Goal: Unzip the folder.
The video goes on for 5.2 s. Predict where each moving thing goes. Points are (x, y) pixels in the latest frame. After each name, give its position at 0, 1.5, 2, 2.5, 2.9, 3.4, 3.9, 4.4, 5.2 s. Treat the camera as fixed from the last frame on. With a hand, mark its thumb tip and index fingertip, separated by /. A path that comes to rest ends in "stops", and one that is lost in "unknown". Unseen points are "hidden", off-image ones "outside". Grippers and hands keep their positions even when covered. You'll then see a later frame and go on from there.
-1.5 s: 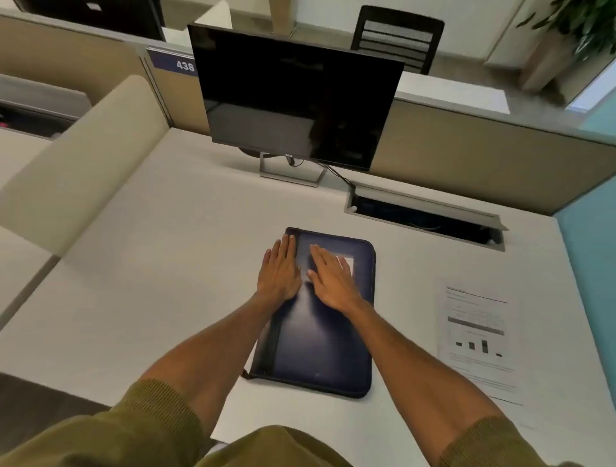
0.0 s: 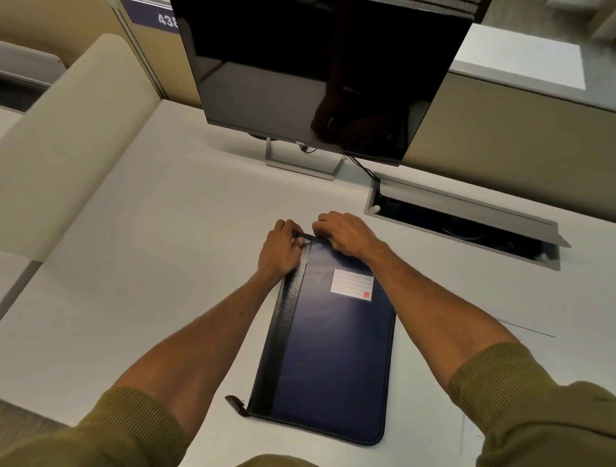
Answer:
navy blue zip folder: (329, 337) (326, 338) (329, 338) (327, 338) (327, 339) (330, 341) (337, 352) (337, 355) (342, 366)
left hand: (299, 239)/(299, 234) (294, 246)/(296, 239) (388, 267)/(389, 255) (381, 259)/(382, 250) (380, 263)/(376, 247) (385, 290)/(379, 262) (323, 370)/(306, 327) (314, 389)/(291, 340) (300, 396)/(295, 351)
right hand: (321, 233)/(321, 238) (405, 269)/(402, 270) (401, 267)/(401, 267) (404, 298)/(401, 298) (399, 350)/(396, 351) (400, 404)/(397, 404) (402, 403)/(397, 402) (403, 439)/(398, 442) (283, 460)/(288, 457)

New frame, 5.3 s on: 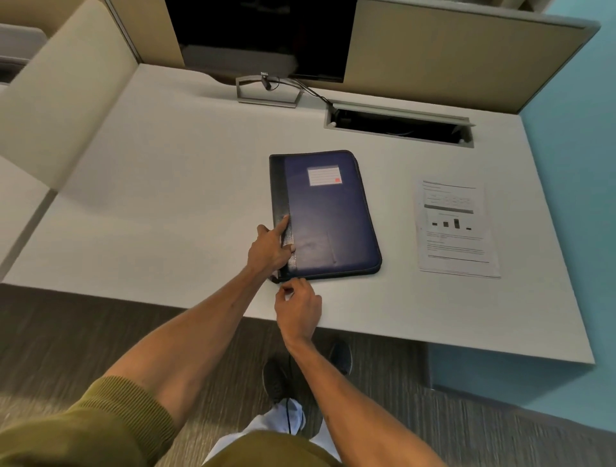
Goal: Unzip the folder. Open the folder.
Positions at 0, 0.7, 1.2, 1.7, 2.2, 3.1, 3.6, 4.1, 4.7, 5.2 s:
navy blue zip folder: (322, 214) (322, 214) (322, 215) (322, 213) (325, 210) (327, 206) (333, 209) (325, 199) (279, 204) (275, 211)
left hand: (294, 244)/(285, 216) (273, 267)/(265, 262) (289, 290)/(269, 285) (271, 287)/(266, 285) (270, 283)/(265, 278) (295, 233)/(287, 224) (309, 224)/(298, 211) (309, 168)/(303, 164) (210, 166)/(204, 127) (244, 213)/(234, 190)
right hand: (279, 290)/(283, 285) (285, 289)/(286, 288) (301, 283)/(298, 258) (311, 284)/(301, 262) (316, 278)/(304, 257) (369, 244)/(375, 228) (378, 230)/(383, 238) (368, 150)/(350, 181) (233, 203)/(232, 188) (262, 240)/(259, 218)

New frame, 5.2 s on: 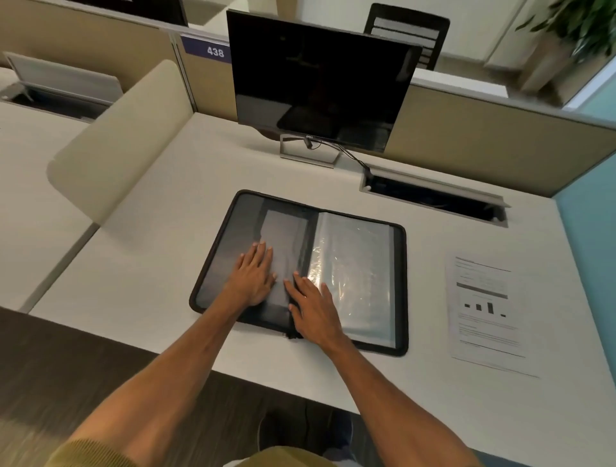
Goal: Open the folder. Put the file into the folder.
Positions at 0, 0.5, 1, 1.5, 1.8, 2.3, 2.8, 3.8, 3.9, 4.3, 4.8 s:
printed paper sheets: (487, 310) (487, 310) (487, 310) (487, 310) (487, 312) (480, 311) (489, 286) (500, 258) (492, 258) (430, 245) (365, 230)
left hand: (275, 272)/(267, 247) (281, 278)/(269, 253) (365, 277)/(352, 251) (456, 292)/(437, 271) (467, 296)/(445, 285) (455, 289)/(446, 286) (471, 267)/(463, 258) (484, 254)/(479, 245) (473, 251)/(469, 244) (404, 242)/(410, 237) (339, 225)/(346, 223)
right hand: (289, 303)/(289, 279) (290, 305)/(289, 279) (388, 301)/(388, 278) (485, 317)/(490, 299) (520, 322)/(534, 314) (515, 312)/(521, 313) (521, 290)/(518, 288) (522, 279)/(519, 270) (517, 273)/(513, 266) (465, 250)/(458, 248) (397, 232)/(395, 231)

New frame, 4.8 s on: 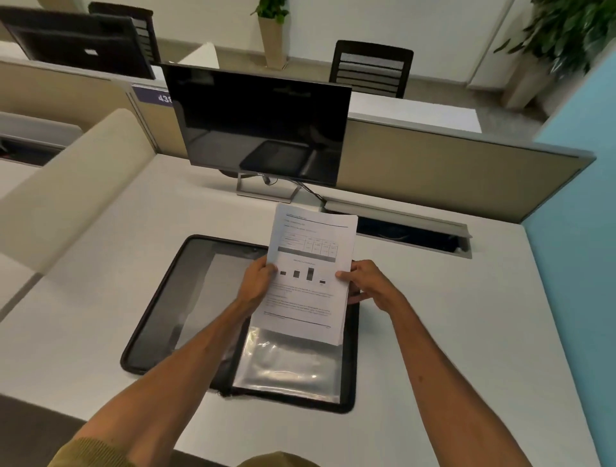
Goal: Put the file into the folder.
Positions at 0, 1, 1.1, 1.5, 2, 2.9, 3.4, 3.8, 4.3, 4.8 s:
printed paper sheets: (305, 273) (337, 210) (338, 209) (352, 180) (344, 183) (306, 188) (316, 207) (316, 209) (316, 219) (307, 229)
left hand: (275, 269)/(285, 266) (295, 281)/(297, 259) (293, 280)/(294, 255) (297, 264)/(299, 251) (296, 271)/(299, 259) (298, 262)/(302, 259) (292, 259)/(289, 254) (278, 252)/(279, 251) (280, 254)/(277, 250) (296, 258)/(293, 254)
right hand: (337, 275)/(338, 273) (361, 229)/(362, 228) (360, 229)/(361, 228) (371, 209)/(371, 207) (364, 211)/(363, 209) (330, 209)/(328, 208) (342, 219)/(343, 217) (341, 219)/(342, 215) (340, 226)/(342, 223) (332, 228)/(332, 228)

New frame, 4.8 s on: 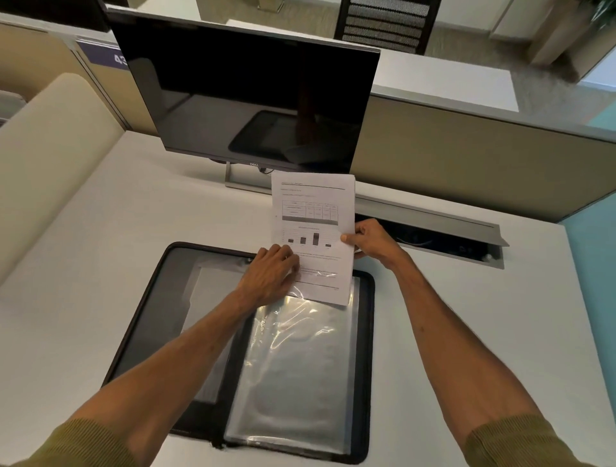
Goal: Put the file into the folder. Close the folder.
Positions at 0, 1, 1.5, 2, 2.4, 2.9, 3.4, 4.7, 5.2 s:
printed paper sheets: (312, 239) (309, 287) (307, 298) (303, 321) (296, 341) (293, 361) (300, 361) stops
left hand: (299, 274)/(294, 268) (300, 272)/(296, 267) (301, 272)/(296, 266) (300, 270)/(296, 263) (297, 269)/(294, 266) (300, 271)/(295, 267) (294, 285)/(296, 258) (129, 351)/(124, 330) (122, 311)/(130, 317)
right hand: (342, 238)/(342, 236) (345, 240)/(346, 236) (338, 240)/(335, 234) (332, 262)/(325, 255) (312, 268)/(316, 272) (318, 286)/(314, 284) (328, 280)/(322, 269) (246, 359)/(254, 331) (244, 364)/(254, 329)

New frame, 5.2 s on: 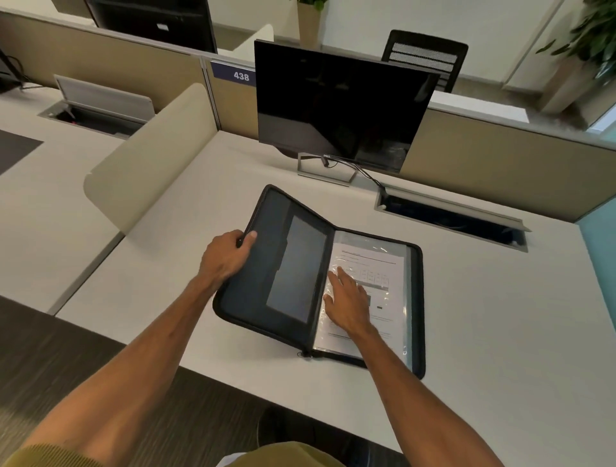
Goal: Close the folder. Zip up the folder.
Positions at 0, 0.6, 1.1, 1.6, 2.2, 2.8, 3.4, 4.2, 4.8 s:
navy blue zip folder: (323, 287) (377, 297) (380, 298) (372, 300) (373, 288) (376, 288) (377, 289) (378, 289) (382, 288)
left hand: (253, 231)/(248, 244) (363, 253)/(371, 230) (397, 306)/(400, 278) (386, 313)/(386, 288) (335, 300)/(343, 277) (301, 340)/(306, 336) (309, 341)/(306, 339) (317, 343)/(311, 337) (324, 340)/(318, 339)
right hand: (323, 293)/(330, 269) (391, 239)/(373, 246) (437, 297)/(438, 292) (404, 317)/(411, 293) (383, 313)/(389, 292) (301, 349)/(311, 352) (314, 350)/(316, 350) (340, 353)/(343, 361) (367, 357)/(370, 365)

